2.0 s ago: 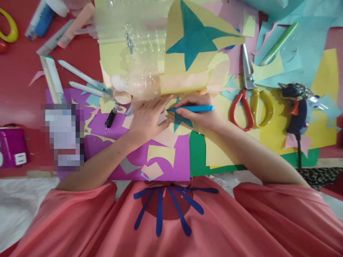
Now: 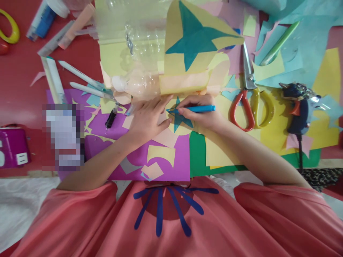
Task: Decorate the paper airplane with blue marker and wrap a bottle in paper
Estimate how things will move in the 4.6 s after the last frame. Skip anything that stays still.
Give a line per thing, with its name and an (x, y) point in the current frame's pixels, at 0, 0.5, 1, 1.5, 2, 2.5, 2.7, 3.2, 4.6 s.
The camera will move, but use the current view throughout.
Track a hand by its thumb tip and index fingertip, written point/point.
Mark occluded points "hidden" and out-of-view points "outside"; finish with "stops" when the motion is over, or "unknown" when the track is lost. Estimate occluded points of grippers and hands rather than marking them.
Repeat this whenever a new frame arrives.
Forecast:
right hand: (175, 111)/(176, 114) (176, 110)/(176, 115) (177, 108)/(178, 113) (177, 109)/(179, 113) (177, 108)/(179, 113) (177, 111)/(180, 115) (178, 107)/(180, 112) (178, 111)/(181, 115) (182, 106)/(183, 112)

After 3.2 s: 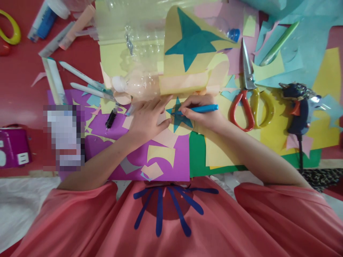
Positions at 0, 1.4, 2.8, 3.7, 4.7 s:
blue marker: (197, 109) (199, 107) (200, 107) (201, 107) (204, 107)
right hand: (178, 111)/(181, 115) (181, 106)/(183, 112) (184, 106)/(184, 112) (184, 108)/(185, 113) (186, 108)/(186, 112)

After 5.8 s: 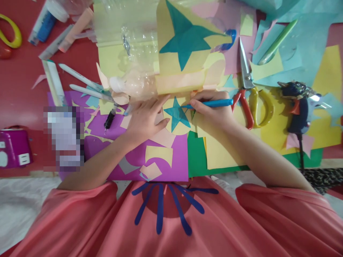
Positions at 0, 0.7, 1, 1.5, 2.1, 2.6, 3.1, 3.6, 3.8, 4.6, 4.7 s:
right hand: (188, 103)/(190, 109) (191, 100)/(191, 106) (189, 102)/(189, 108) (192, 103)/(192, 110) (191, 103)/(192, 109) (191, 100)/(193, 107) (194, 104)/(193, 111) (194, 100)/(198, 109) stops

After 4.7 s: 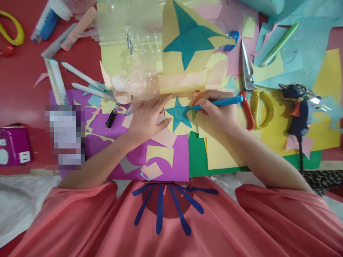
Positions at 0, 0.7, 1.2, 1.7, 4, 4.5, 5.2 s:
blue marker: (217, 104) (218, 103) (218, 104) (242, 109) (259, 102) (229, 93) (203, 75)
bottle and yellow paper airplane with blue stars: (180, 81) (180, 81) (180, 81) (180, 81) (176, 94) (177, 78) (177, 81)
left hand: (167, 117)/(171, 96) (167, 117)/(171, 97) (166, 117)/(171, 97) (168, 118)/(170, 98) (125, 97)/(126, 68) (151, 105)/(134, 71) (152, 105)/(139, 75)
right hand: (198, 102)/(198, 110) (201, 100)/(198, 109) (199, 101)/(197, 108) (228, 110)/(207, 101) (232, 104)/(237, 92) (208, 101)/(206, 84) (162, 81)/(175, 82)

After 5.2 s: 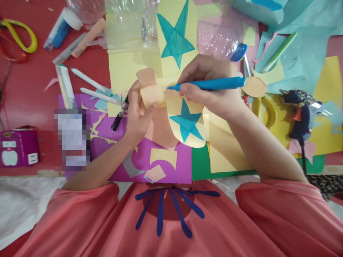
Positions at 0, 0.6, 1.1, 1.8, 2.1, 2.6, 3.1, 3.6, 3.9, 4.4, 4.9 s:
blue marker: (208, 85) (201, 88) (200, 91) (202, 89) (201, 91) (204, 88) (204, 89) (204, 90) (221, 76) (210, 84) (208, 87)
right hand: (171, 90)/(181, 90) (169, 89)/(181, 95) (170, 95)/(181, 99) (171, 89)/(180, 96) (171, 93)/(182, 99) (172, 86)/(184, 94) (172, 90)/(183, 97) (173, 91)/(184, 98) (180, 75)/(196, 87) (178, 84)/(188, 92) (176, 90)/(185, 95)

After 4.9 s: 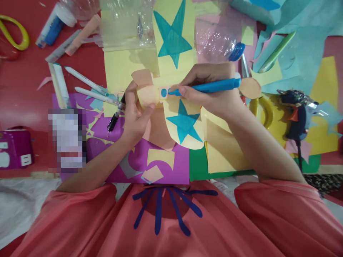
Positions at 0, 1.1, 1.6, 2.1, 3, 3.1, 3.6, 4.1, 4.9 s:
blue marker: (206, 88) (207, 86) (211, 86) (208, 86) (210, 85) (210, 85) (228, 75) (220, 81) (217, 84)
right hand: (173, 91)/(182, 96) (177, 87)/(184, 96) (174, 90)/(187, 95) (178, 87)/(186, 95) (180, 86)/(187, 95) (180, 88)/(187, 96) (183, 79)/(189, 85) (181, 89)/(193, 89) (180, 94)/(190, 97)

